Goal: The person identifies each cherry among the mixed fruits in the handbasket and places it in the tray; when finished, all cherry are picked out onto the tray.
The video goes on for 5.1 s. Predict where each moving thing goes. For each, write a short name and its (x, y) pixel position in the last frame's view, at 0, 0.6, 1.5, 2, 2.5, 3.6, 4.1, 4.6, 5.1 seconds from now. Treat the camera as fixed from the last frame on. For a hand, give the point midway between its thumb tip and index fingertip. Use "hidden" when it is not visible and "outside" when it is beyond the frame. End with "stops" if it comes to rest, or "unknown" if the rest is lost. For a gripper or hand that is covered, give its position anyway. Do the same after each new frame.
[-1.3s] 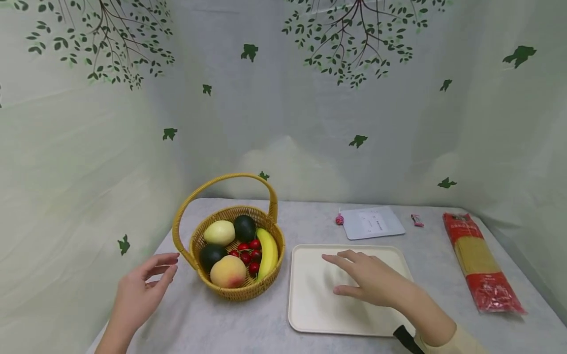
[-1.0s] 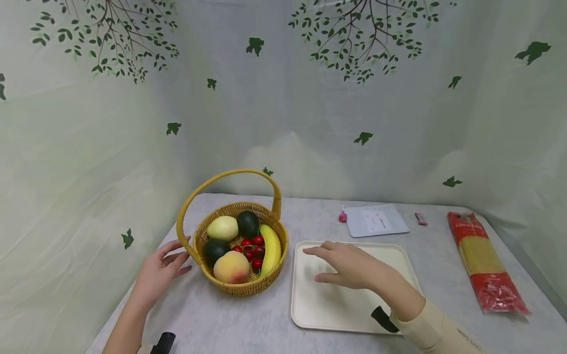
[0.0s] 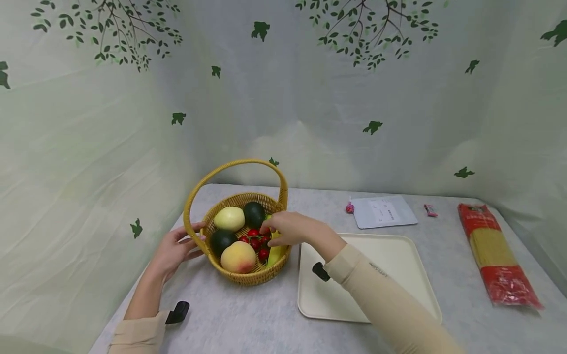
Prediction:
dark red cherry: (264, 243) (264, 243) (266, 243) (266, 244) (277, 226) (318, 243) (316, 247) stops
right hand: (257, 240) (250, 238) (254, 247) (255, 240) (267, 228) (309, 242) stops

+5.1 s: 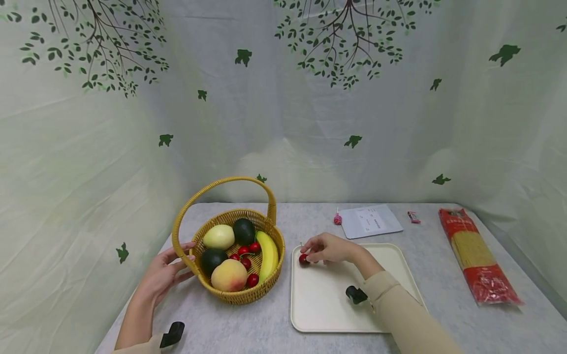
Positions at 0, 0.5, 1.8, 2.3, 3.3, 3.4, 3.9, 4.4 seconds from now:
right hand: (297, 257) (299, 253) (240, 243) (239, 246) (244, 255) (244, 255) (245, 258) (245, 260)

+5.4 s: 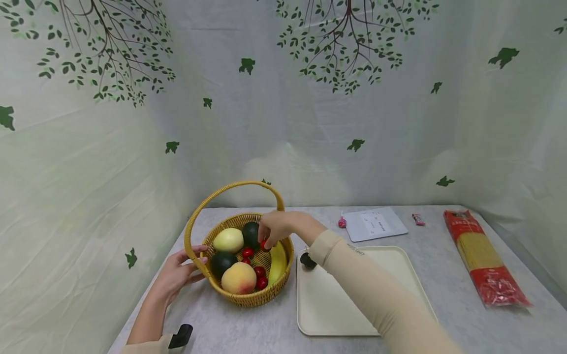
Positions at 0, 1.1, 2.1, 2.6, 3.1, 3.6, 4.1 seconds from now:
red cherry: (264, 244) (316, 235) (330, 258) (328, 259) (327, 262) stops
right hand: (255, 246) (307, 238) (320, 258) (319, 259) (320, 259) (319, 264) (318, 264)

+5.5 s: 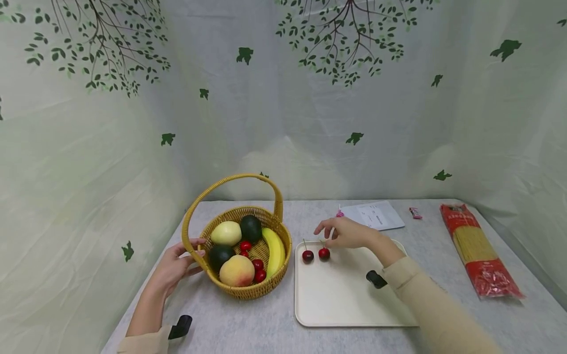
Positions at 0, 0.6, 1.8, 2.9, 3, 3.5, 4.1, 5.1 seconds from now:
red cherry: (245, 246) (245, 246) hidden (258, 252) (259, 253) (260, 255) hidden (285, 228)
right hand: (311, 242) (255, 235) (229, 246) (251, 251) (252, 252) (254, 255) (251, 253) (273, 233)

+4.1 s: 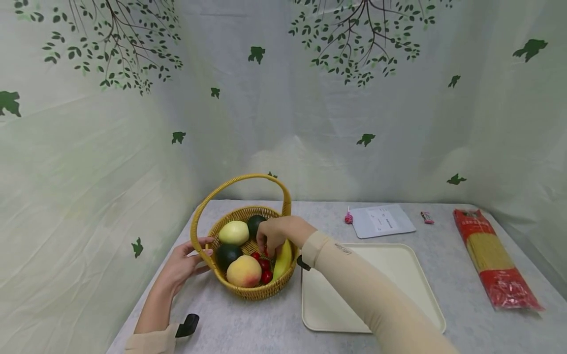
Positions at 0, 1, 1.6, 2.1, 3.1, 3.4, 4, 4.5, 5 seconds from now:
red cherry: hidden (294, 230) (325, 226) (346, 232) (360, 255) (355, 256) stops
right hand: (259, 253) (281, 234) (311, 231) (334, 235) (348, 257) (343, 258) stops

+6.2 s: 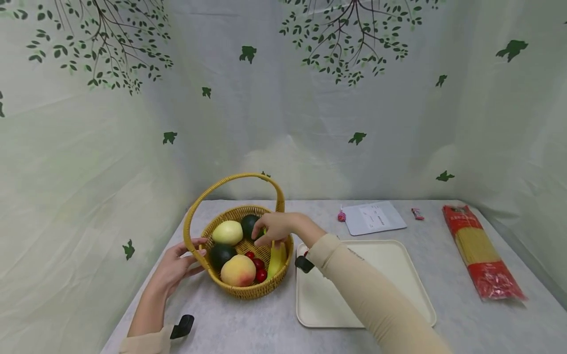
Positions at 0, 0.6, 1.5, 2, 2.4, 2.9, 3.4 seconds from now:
red cherry: (250, 256) (250, 256) hidden hidden hidden (257, 250) (266, 238)
right hand: (246, 242) (237, 253) (236, 254) (235, 254) (237, 251) (244, 249) (258, 241)

